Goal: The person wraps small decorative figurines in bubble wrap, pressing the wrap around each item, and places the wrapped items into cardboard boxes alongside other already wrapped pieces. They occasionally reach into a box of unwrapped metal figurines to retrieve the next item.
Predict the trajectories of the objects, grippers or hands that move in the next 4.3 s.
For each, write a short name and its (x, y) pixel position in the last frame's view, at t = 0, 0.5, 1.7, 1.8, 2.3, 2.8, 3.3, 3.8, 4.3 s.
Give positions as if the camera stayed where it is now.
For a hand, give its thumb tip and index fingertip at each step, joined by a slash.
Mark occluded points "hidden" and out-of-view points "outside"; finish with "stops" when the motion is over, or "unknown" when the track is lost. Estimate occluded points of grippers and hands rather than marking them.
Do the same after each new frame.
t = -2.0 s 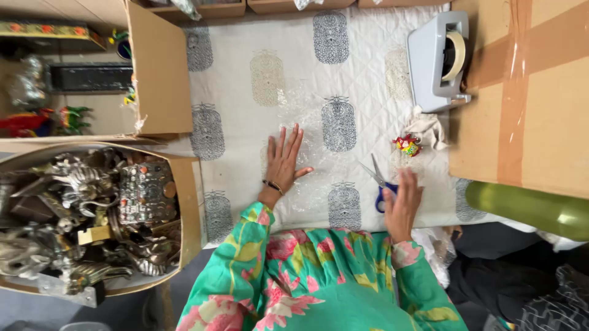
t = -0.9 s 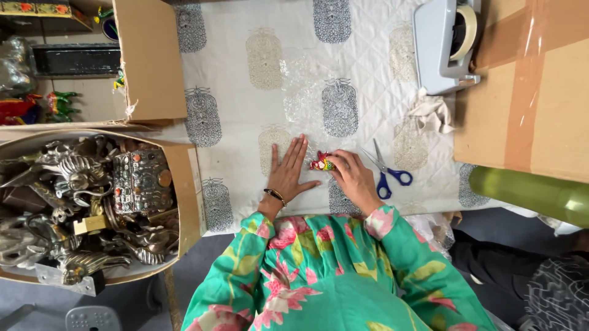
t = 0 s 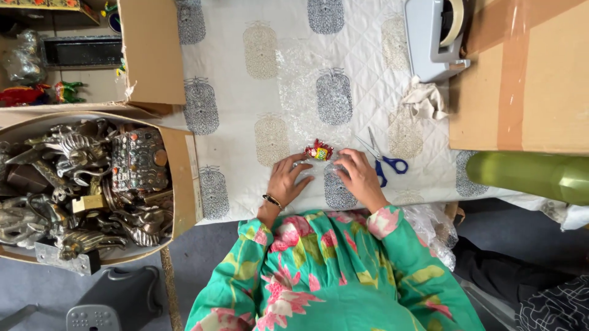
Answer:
clear bubble wrap sheet: (311, 109) (311, 116) (303, 115) (306, 115) (300, 118) (291, 115) (284, 116) stops

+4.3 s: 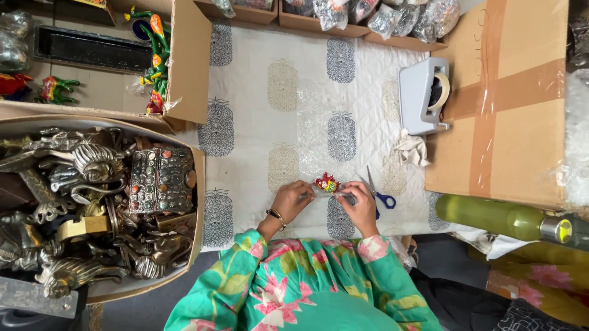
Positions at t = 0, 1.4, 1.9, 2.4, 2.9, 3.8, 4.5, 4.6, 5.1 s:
left hand: (312, 199)/(311, 196) (312, 199)/(311, 197) (322, 200)/(316, 181) (326, 197)/(326, 185) (324, 192)/(327, 182) (327, 192)/(331, 178) (333, 189)/(328, 171) (329, 192)/(326, 173) (310, 169)/(305, 156)
right hand: (338, 196)/(343, 192) (338, 195)/(345, 192) (342, 195)/(345, 192) (334, 199)/(344, 182) (332, 192)/(332, 189) (342, 192)/(347, 181) (333, 191)/(335, 171) stops

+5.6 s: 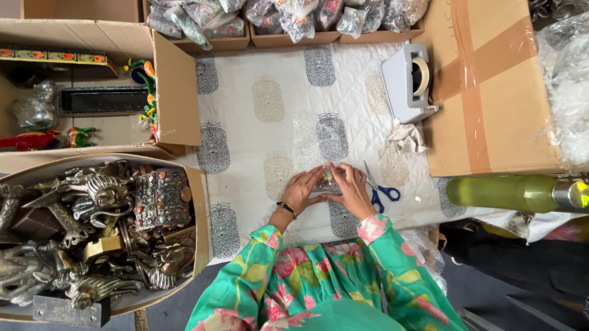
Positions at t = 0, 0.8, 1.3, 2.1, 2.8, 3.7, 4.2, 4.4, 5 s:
left hand: (323, 200)/(324, 166) (315, 190)/(318, 172) (318, 189)/(317, 177) (319, 185)/(316, 177) (320, 186)/(318, 178) stops
right hand: (324, 197)/(330, 163) (336, 188)/(333, 164) (337, 187)/(339, 172) (336, 183)/(337, 172) (337, 183)/(338, 172) (336, 185)/(338, 175) (339, 185)/(341, 173) stops

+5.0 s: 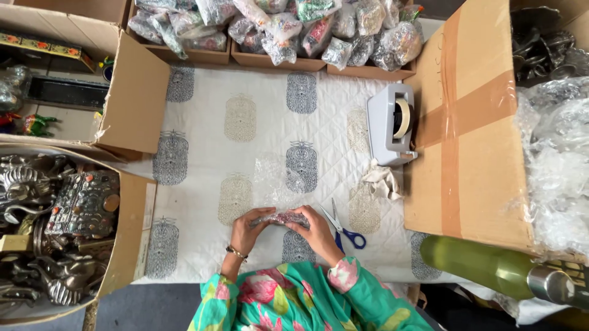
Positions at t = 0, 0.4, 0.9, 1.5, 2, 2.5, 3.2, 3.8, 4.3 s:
small red and yellow painted figurine: (286, 218) (287, 217) (283, 213) (286, 210) (283, 209) (285, 209) (277, 211) (277, 215) (279, 201)
clear bubble wrap sheet: (281, 191) (281, 193) (280, 190) (279, 189) (278, 189) (281, 190) (273, 197) stops
left hand: (270, 223)/(273, 211) (272, 221)/(273, 211) (273, 215)/(275, 208) (272, 211)/(273, 203) (272, 212)/(272, 204) (273, 210)/(271, 205) (250, 213)/(246, 203) (273, 231)/(273, 203) (267, 217)/(263, 192)
right hand: (287, 225)/(294, 213) (289, 226)/(295, 215) (289, 218)/(296, 209) (286, 215)/(292, 209) (285, 213)/(292, 207) (289, 210)/(293, 204) (284, 205)/(296, 207) (276, 230)/(278, 203) (280, 211)/(284, 191)

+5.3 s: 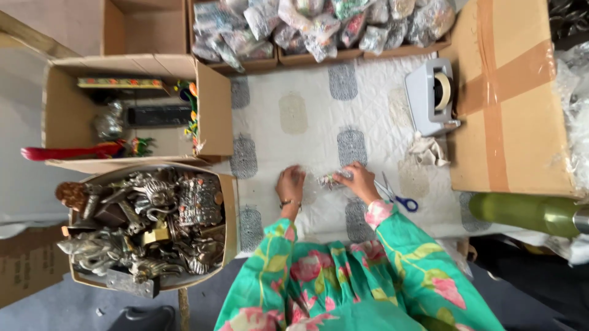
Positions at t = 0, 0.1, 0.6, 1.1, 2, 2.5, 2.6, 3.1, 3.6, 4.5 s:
small red and yellow painted figurine: (329, 180) (330, 182) (334, 175) (339, 174) (337, 176) (336, 176) (337, 174) (342, 181) (334, 180) (333, 163)
clear bubble wrap sheet: (325, 181) (328, 183) (334, 175) (339, 174) (337, 186) (336, 176) (337, 174) (336, 179) (327, 177) (327, 164)
left hand: (303, 174)/(294, 167) (312, 171)/(304, 161) (332, 167)/(324, 165) (333, 173)/(330, 169) (330, 181)/(337, 168) (326, 181)/(331, 161) (328, 182)/(333, 163) (326, 183)/(327, 171) (329, 177)/(326, 184) (329, 170)/(327, 161)
right hand: (333, 177)/(343, 169) (334, 177)/(345, 170) (337, 174)/(344, 169) (339, 173)/(345, 168) (343, 190)/(336, 166) (347, 187)/(341, 162) (348, 184)/(340, 161) (347, 186)/(345, 172) (343, 190)/(344, 184) (337, 166)/(337, 157)

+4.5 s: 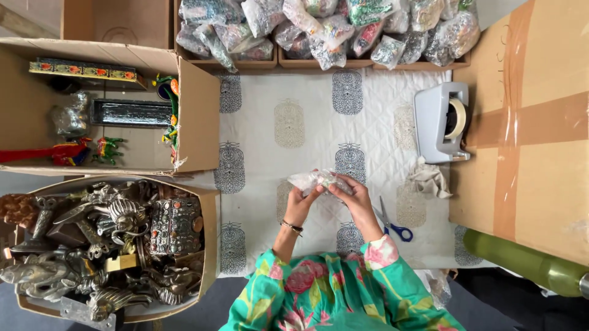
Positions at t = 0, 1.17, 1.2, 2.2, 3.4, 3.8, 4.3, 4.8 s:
strip of clear adhesive tape: hidden hidden hidden (473, 139) (452, 167) (361, 192) (344, 188) (337, 181)
right hand: (331, 188)/(331, 175) (472, 143)/(484, 139) (472, 142)/(483, 138) (472, 147)/(487, 148) (452, 173)/(463, 174) (361, 188)/(368, 186) (341, 191)/(352, 187) (334, 186)/(352, 186)

